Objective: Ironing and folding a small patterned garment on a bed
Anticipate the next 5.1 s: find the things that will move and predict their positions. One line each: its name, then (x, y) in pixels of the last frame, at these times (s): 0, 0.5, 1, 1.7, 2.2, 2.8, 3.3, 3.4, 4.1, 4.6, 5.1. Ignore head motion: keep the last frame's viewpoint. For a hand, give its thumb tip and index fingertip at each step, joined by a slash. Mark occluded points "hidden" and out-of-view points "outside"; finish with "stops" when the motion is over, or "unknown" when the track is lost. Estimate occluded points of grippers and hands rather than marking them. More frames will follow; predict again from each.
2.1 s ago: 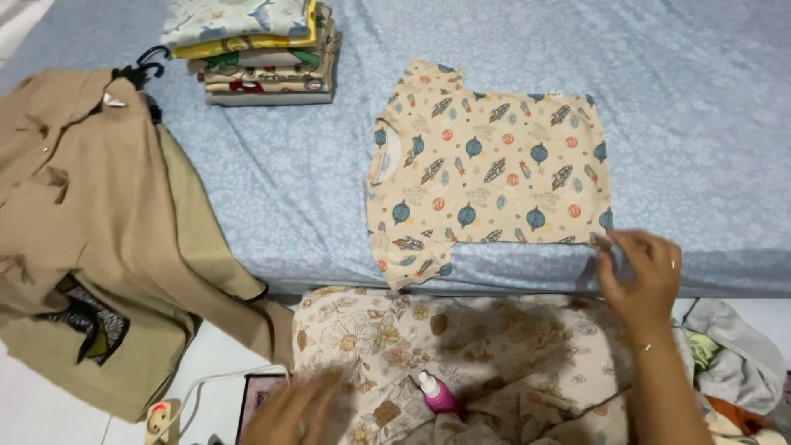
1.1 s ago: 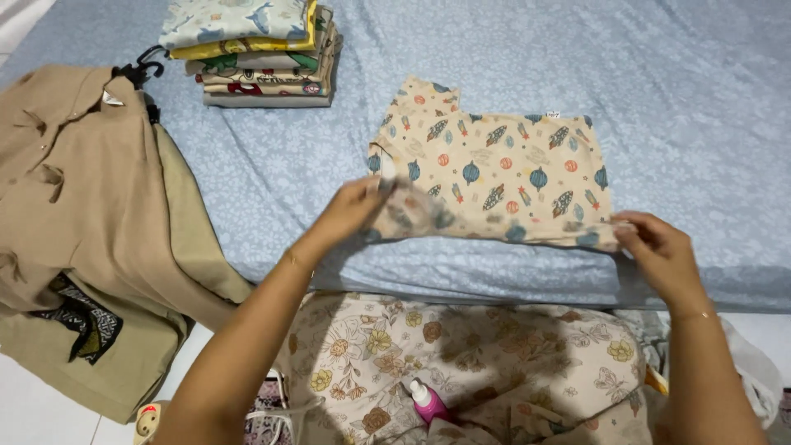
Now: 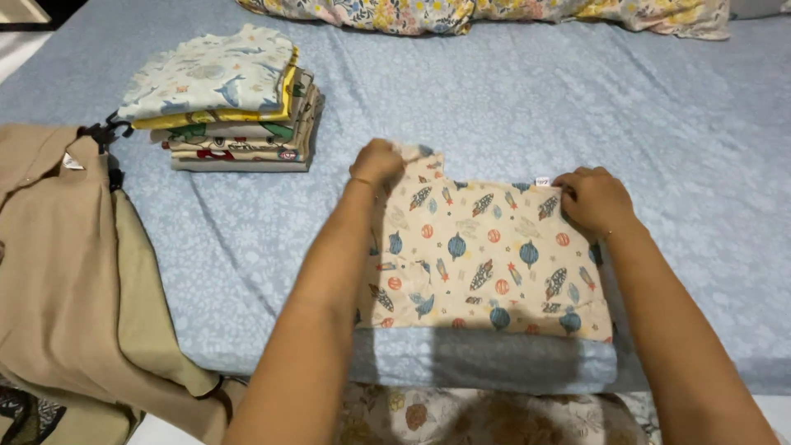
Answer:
beige space-print T-shirt: (488, 253) (476, 260) (474, 265) (481, 232) stops
beige space-print pants: hidden hidden outside outside outside (436, 432) (449, 289) (450, 289) (444, 290) (465, 285) (466, 280)
left hand: (402, 163)/(398, 159) (384, 233)/(364, 227) (393, 296)/(402, 285) outside outside (371, 317)/(344, 376) (312, 239)/(284, 213) (320, 267)/(301, 256) (326, 254)/(324, 258) (436, 336)/(441, 332) (427, 313)/(422, 301)
right hand: (564, 195)/(556, 185) (577, 206)/(572, 199) (649, 382)/(643, 352) outside outside outside (603, 266)/(621, 240) (592, 273)/(609, 254) (568, 302)/(561, 291) (619, 318)/(600, 287) (632, 292)/(622, 277)

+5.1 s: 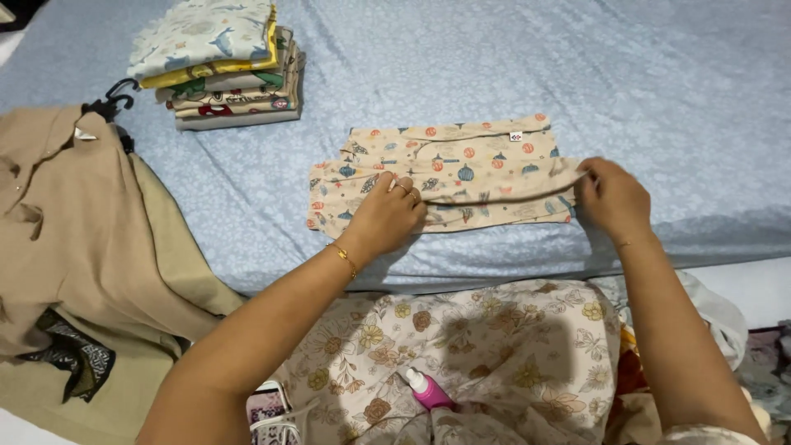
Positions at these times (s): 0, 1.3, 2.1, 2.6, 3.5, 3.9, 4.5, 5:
beige space-print pants: (447, 185) (450, 162) (426, 195) (418, 202) (406, 194) (405, 193) (404, 200) (404, 200)
left hand: (418, 218)/(413, 210) (311, 196)/(298, 171) (381, 266)/(388, 250) (318, 192)/(298, 180) (305, 190)/(299, 167) (373, 204)/(369, 177) (345, 384)/(346, 370) outside
right hand: (587, 180)/(579, 172) (660, 23)/(653, 34) (558, 190)/(553, 178) (481, 182)/(475, 165) (487, 152)/(489, 148) (469, 172)/(465, 151) (485, 168)/(482, 141) (489, 187)/(488, 161)

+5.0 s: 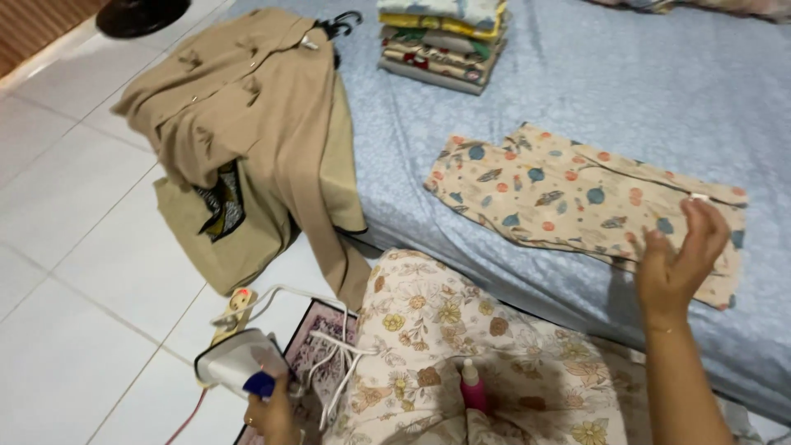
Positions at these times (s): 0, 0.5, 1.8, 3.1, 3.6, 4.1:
blue and white iron: (243, 367) (320, 276) (697, 215) (478, 156) (473, 165) (556, 189)
left hand: (284, 372)/(268, 386) (334, 277)/(329, 270) (562, 219)/(554, 189) (453, 144)/(449, 149) (452, 147)/(450, 150) (448, 149)/(444, 148)
right hand: (662, 230)/(677, 205) (500, 305)/(493, 280) (645, 267)/(699, 231) (452, 206)/(482, 157) (453, 215)/(478, 165) (538, 247)/(567, 202)

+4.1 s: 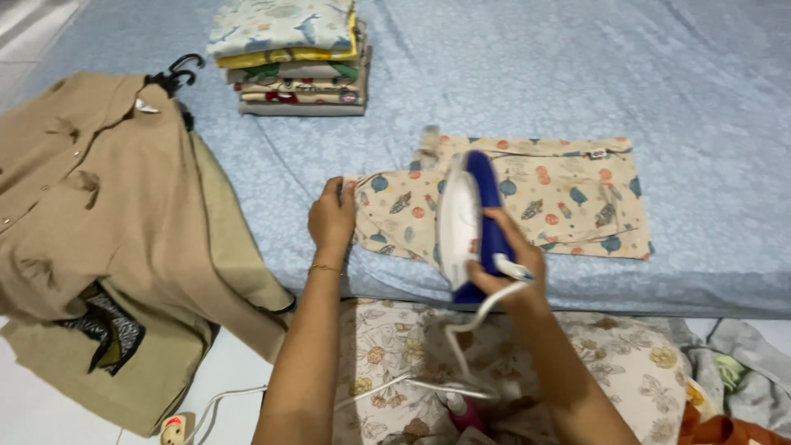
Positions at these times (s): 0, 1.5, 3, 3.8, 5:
beige space-print pants: (435, 216) (509, 201) (457, 217) (437, 218) (437, 218)
blue and white iron: (473, 226) (720, 330) (382, 237) (482, 222) (499, 242)
left hand: (350, 183)/(345, 181) (639, 103)/(612, 80) (305, 201)/(303, 191) (399, 215)/(383, 188) (356, 215)/(342, 192)
right hand: (474, 264)/(484, 212) (711, 391)/outside (388, 279)/(379, 225) (482, 262)/(490, 210) (506, 287)/(520, 234)

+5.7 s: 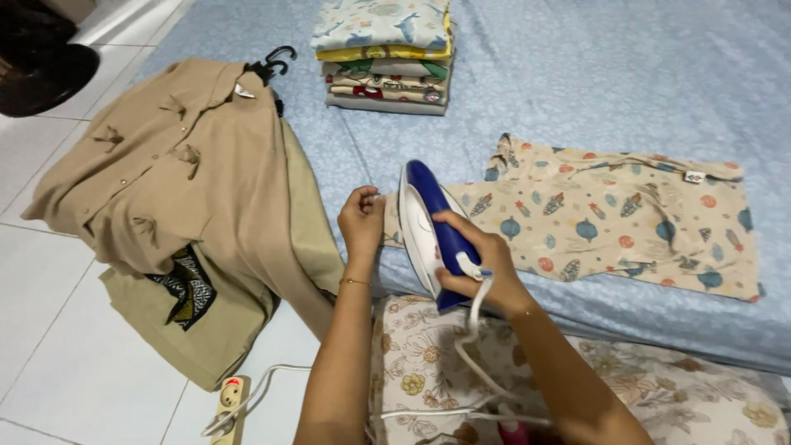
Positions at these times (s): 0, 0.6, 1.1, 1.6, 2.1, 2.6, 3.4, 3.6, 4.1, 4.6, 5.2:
blue and white iron: (435, 232) (453, 235) (593, 237) (648, 238) (611, 262) (447, 237) (541, 239) (643, 242) (644, 246) stops
left hand: (381, 199)/(377, 190) (411, 185)/(418, 165) (466, 221)/(452, 192) (463, 219)/(451, 189) (459, 216)/(451, 189) (387, 197)/(380, 203) (383, 202)/(375, 207) stops
right hand: (437, 275)/(434, 220) (442, 276)/(442, 223) (587, 277)/(609, 234) (641, 270)/(667, 227) (616, 312)/(644, 260) (451, 280)/(449, 223) (549, 288)/(558, 235) (655, 282)/(679, 230) (649, 288)/(677, 239) stops

